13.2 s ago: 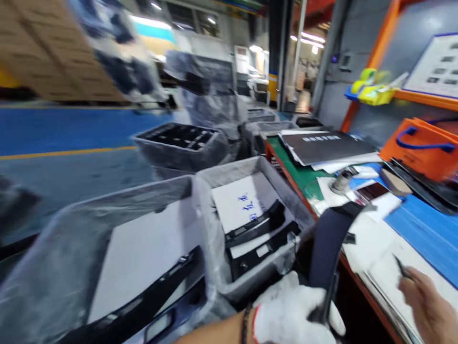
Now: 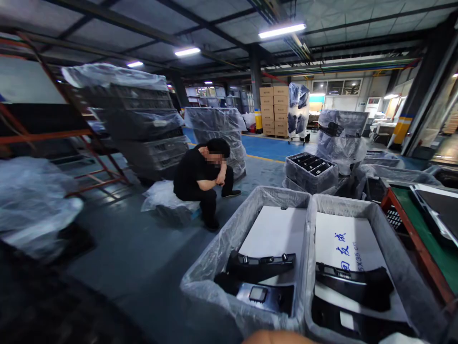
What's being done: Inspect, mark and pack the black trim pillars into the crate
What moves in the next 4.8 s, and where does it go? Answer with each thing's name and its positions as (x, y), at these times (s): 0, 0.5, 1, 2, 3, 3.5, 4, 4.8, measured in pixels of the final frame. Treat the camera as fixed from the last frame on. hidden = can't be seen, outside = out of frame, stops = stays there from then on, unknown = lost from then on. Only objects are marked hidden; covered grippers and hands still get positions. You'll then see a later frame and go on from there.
black trim pillar: hidden (452, 322) (415, 305) (398, 257) (411, 267) (431, 284) outside outside

